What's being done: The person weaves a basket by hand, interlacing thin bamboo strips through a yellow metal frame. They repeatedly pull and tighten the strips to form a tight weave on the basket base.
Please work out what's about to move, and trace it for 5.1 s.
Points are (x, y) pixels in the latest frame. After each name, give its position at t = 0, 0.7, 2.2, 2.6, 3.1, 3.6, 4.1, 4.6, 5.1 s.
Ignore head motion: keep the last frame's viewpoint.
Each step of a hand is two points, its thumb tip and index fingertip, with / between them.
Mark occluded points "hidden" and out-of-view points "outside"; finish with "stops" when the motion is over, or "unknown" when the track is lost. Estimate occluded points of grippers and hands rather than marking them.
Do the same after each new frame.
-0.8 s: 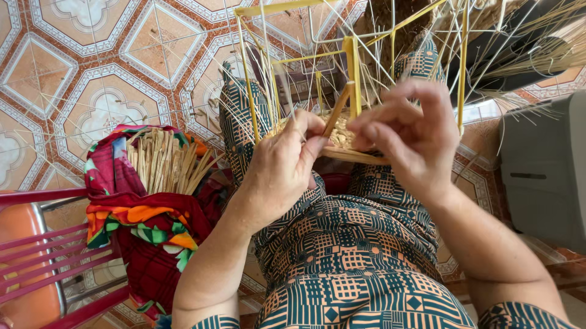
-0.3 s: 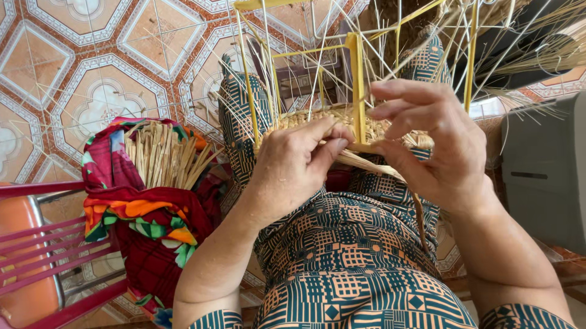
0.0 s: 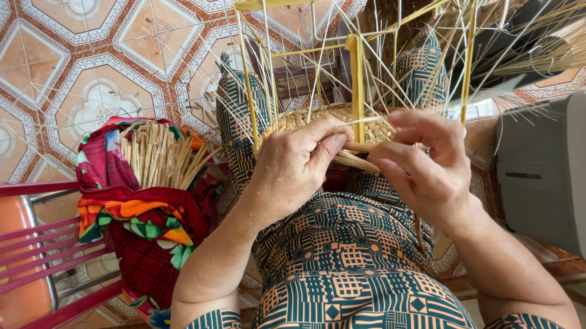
yellow metal basket frame with woven base: (357, 91) (354, 94) (348, 88) (339, 79) (349, 94) (356, 92) (359, 96) stops
brown-tipped dried weaving strand: (415, 206) (415, 206) (415, 206) (415, 206) (415, 206) (415, 206) (396, 194) (379, 182) (362, 171)
long pale dried weaving strand: hidden hidden hidden (123, 143) (334, 210) (535, 223) (338, 156) (338, 165) (340, 153)
left hand: (343, 135)/(346, 131) (277, 158)/(261, 133) (131, 155)/(128, 155) (115, 149)/(112, 143) (333, 209)/(331, 195) (347, 149)/(345, 136) (331, 167)/(329, 166) (340, 173)/(333, 171) (336, 152)/(326, 150)
right hand: (376, 155)/(381, 147) (379, 145)/(382, 139) (407, 147)/(407, 138) (405, 146)/(407, 137) (421, 219)/(420, 174) (512, 176)/(533, 161) (367, 160)/(364, 146) (343, 156)/(353, 140) (372, 188)/(381, 174)

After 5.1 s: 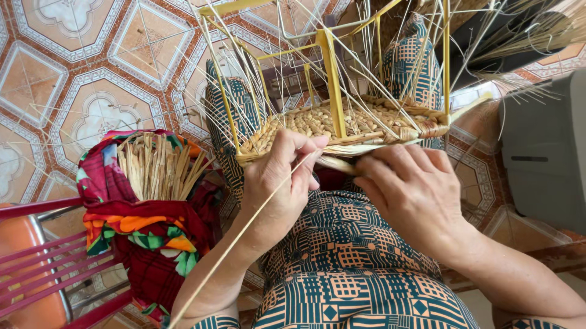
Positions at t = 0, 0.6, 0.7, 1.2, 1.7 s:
brown-tipped dried weaving strand: (348, 168) (415, 65) (327, 87) (341, 47) (282, 66)
long pale dried weaving strand: (320, 152) (330, 159) (329, 161) (342, 161) (372, 172)
left hand: (317, 151)/(306, 150) (338, 155)/(330, 152) (338, 158)/(328, 155) (333, 146)/(324, 124) (340, 145)/(332, 129)
right hand: (359, 184)/(367, 170) (332, 147)/(351, 122) (329, 142)/(334, 123) (355, 128)/(356, 112) (364, 120)/(355, 77)

